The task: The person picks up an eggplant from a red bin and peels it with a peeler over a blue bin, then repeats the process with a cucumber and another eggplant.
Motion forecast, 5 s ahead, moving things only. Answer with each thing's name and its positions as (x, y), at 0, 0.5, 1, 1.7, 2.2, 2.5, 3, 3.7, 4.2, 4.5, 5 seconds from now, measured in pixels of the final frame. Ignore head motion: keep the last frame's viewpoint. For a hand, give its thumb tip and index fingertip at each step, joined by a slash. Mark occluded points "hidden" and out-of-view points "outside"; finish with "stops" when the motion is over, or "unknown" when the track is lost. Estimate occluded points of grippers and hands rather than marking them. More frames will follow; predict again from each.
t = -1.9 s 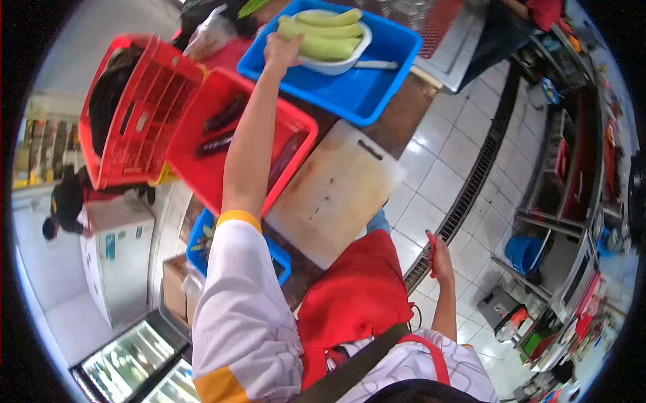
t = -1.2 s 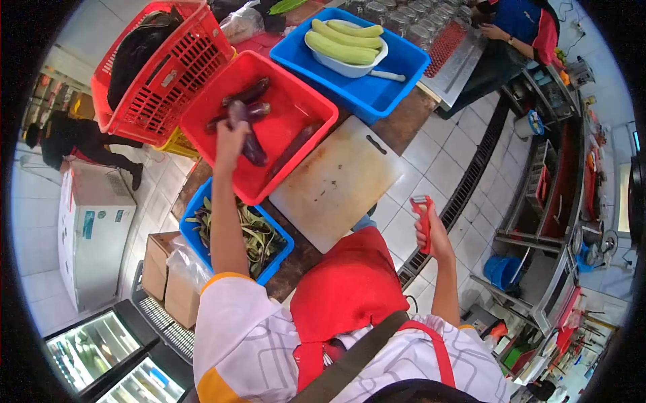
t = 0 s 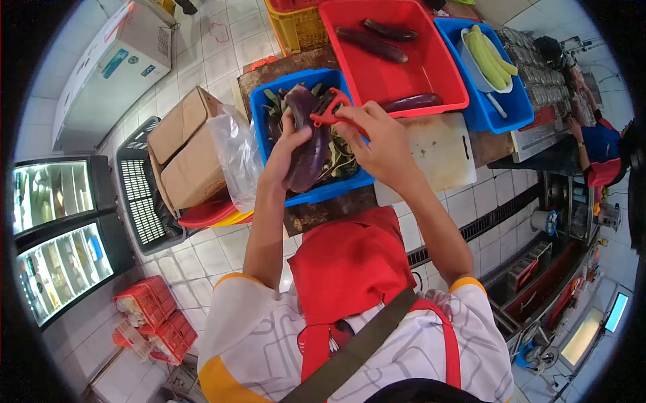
red vegetable peeler: (331, 110) (339, 107) (325, 114) (335, 125) (326, 142) (309, 182) (331, 130) (316, 113) (327, 144) (325, 84) (318, 143)
plump curved eggplant: (307, 140) (317, 153) (301, 157) (309, 164) (291, 130) (255, 111) (306, 106) (300, 112) (272, 114) (306, 136) (280, 109)
left hand: (305, 125)/(306, 107) (307, 113)/(331, 121) (292, 121)/(311, 123) (304, 118)/(322, 125) (262, 96)/(290, 94) (220, 109)/(240, 90) (277, 101)/(311, 99) (282, 108)/(288, 90) (234, 101)/(275, 88) (298, 128)/(291, 94) (255, 102)/(281, 94)
right hand: (345, 124)/(344, 116) (361, 127)/(356, 114) (345, 132)/(341, 122) (327, 154)/(343, 126) (329, 156)/(336, 154) (314, 190)/(323, 190) (323, 153)/(338, 130) (329, 125)/(333, 119) (339, 153)/(338, 144) (339, 99)/(342, 96) (326, 160)/(328, 152)

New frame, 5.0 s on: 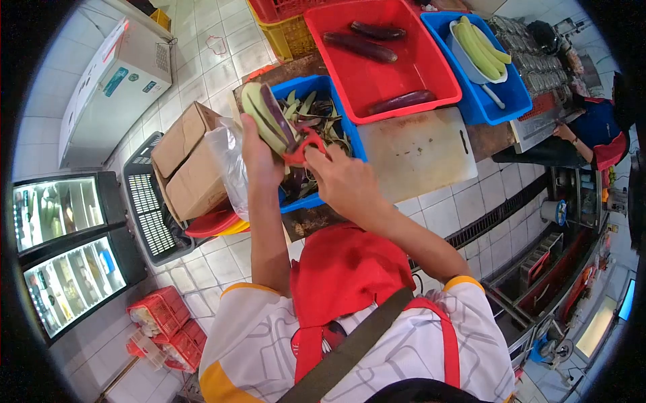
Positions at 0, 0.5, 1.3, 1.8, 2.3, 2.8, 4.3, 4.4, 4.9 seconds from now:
red vegetable peeler: (305, 150) (318, 147) (314, 157) (308, 128) (299, 115) (275, 133) (303, 152) (300, 132) (294, 81)
plump curved eggplant: (268, 120) (265, 126) (271, 135) (282, 129) (274, 142) (270, 140) (232, 116) (249, 119) (291, 134)
left hand: (244, 115)/(269, 105) (229, 121)/(253, 106) (239, 126)/(257, 112) (258, 120)/(281, 109) (244, 126)/(271, 116) (245, 125)/(266, 112) (201, 105)/(230, 99) (217, 100)/(247, 97) (261, 91)/(288, 86)
right hand: (314, 166)/(316, 158) (330, 159)/(328, 151) (326, 175)/(321, 166) (306, 138)/(314, 123) (313, 123)/(314, 114) (290, 140)/(291, 138) (318, 167)/(316, 160) (317, 145)/(314, 137) (303, 105)/(305, 93)

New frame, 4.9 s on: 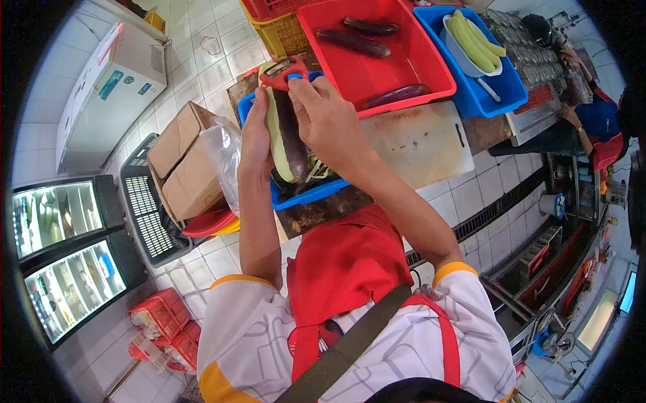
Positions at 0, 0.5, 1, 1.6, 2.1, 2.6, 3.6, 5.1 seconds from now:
red vegetable peeler: (286, 76) (286, 150) (301, 127) (283, 145) (303, 101) (284, 97) (269, 123) (289, 123)
plump curved eggplant: (285, 129) (245, 114) (249, 107) (247, 115) (270, 127) (277, 137) (252, 120) (230, 119)
left hand: (253, 88)/(280, 82) (217, 96)/(238, 91) (217, 94)/(238, 83) (216, 100)/(233, 94) (246, 90)/(273, 91) (253, 97)/(273, 96) (220, 100)/(241, 87) (190, 134)/(210, 103)
right hand: (295, 99)/(297, 87) (302, 158)/(301, 153) (316, 140)/(315, 132) (299, 153)/(304, 151) (318, 118)/(317, 106) (299, 114)/(297, 103) (285, 135)/(284, 130) (297, 138)/(301, 126)

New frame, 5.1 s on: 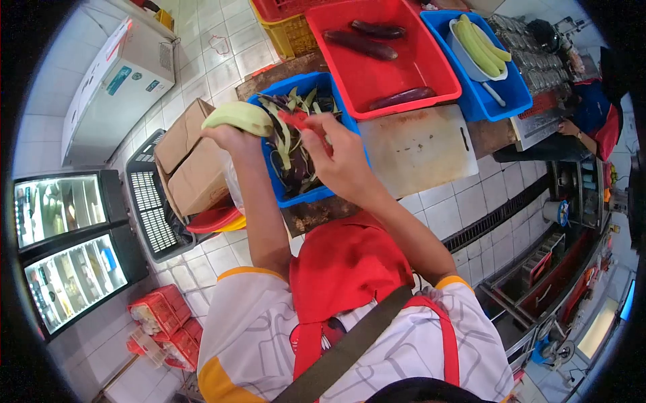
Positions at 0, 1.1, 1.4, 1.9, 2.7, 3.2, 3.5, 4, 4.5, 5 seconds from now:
red vegetable peeler: (297, 120) (317, 138) (328, 121) (300, 127) (316, 106) (293, 124) (268, 131) (286, 147) (288, 121) (293, 131)
plump curved eggplant: (238, 117) (262, 128) (280, 138) (297, 179) (277, 135) (279, 152) (259, 155) (279, 167) (246, 157) (222, 161)
left hand: (198, 130)/(219, 100) (205, 147)/(223, 117) (203, 149)/(243, 122) (301, 180)/(301, 160) (296, 144)/(279, 124) (285, 166)/(277, 143) (267, 170)/(258, 150) (288, 181)/(287, 169) (274, 160)/(265, 140) (250, 157)/(238, 143)
right hand: (304, 135)/(308, 124) (308, 130)/(304, 137) (324, 119)/(322, 116) (298, 177)/(292, 127) (328, 95)/(326, 96) (273, 104)/(297, 107) (249, 113)/(273, 111) (267, 124)/(286, 124) (271, 99)/(295, 107) (280, 110)/(305, 115)

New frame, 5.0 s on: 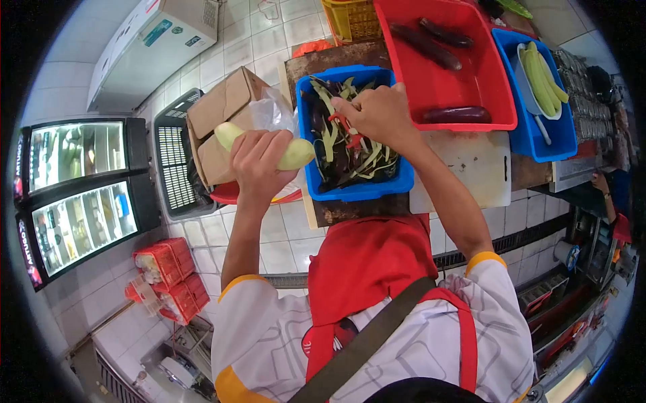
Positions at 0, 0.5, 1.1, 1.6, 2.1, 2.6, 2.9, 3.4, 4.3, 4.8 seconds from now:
red vegetable peeler: (346, 129) (365, 125) (440, 197) (465, 248) (475, 248) (464, 236) (465, 252) (446, 175) (357, 98) (333, 164)
plump curved eggplant: (264, 147) (274, 147) (442, 83) (540, 69) (537, 86) stops
long straight eggplant: (454, 116) (454, 116) (454, 116) (454, 116) (454, 116) (461, 112) (482, 76) (407, 129) (334, 149) (287, 112)
left hand: (298, 152)/(289, 138) (306, 155)/(295, 141) (462, 119)/(471, 95) (546, 91)/(562, 89) (549, 99)/(553, 83) (463, 123)/(466, 102) (485, 88)/(490, 68) (369, 116)/(342, 84) (316, 132)/(338, 115) (264, 96)/(292, 86)
right hand: (338, 105)/(361, 114) (381, 132)/(381, 123) (447, 201)/(448, 199) (467, 253)/(466, 252) (478, 253)/(476, 252) (469, 241)/(465, 240) (477, 251)/(462, 245) (405, 187)/(418, 147) (374, 134)/(373, 107) (348, 185)/(344, 169)

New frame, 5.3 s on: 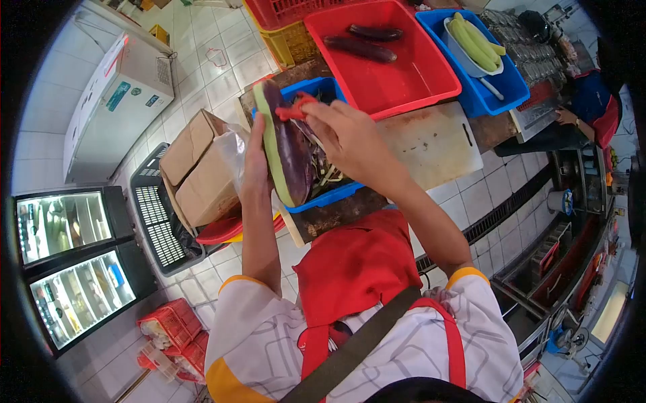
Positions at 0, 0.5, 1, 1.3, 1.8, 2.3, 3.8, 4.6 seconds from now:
red vegetable peeler: (297, 108) (300, 93) (290, 142) (295, 154) (291, 101) (280, 77) (290, 160) (274, 93)
long straight eggplant: (284, 144) (294, 154) (262, 131) (252, 135) (274, 130) (280, 136) (249, 131) (278, 146)
left hand: (257, 113)/(290, 117) (274, 122)/(293, 120) (231, 110)/(255, 103) (219, 129)/(238, 116) (231, 111)/(271, 100) (255, 109)/(274, 102) (216, 115)/(247, 109) (252, 117)/(264, 108)
right hand: (314, 123)/(310, 112) (314, 103)/(313, 92) (306, 155)/(304, 146) (313, 168)/(309, 161) (310, 108)/(308, 100) (295, 91)/(296, 84) (303, 175)/(301, 169) (287, 107)/(289, 101)

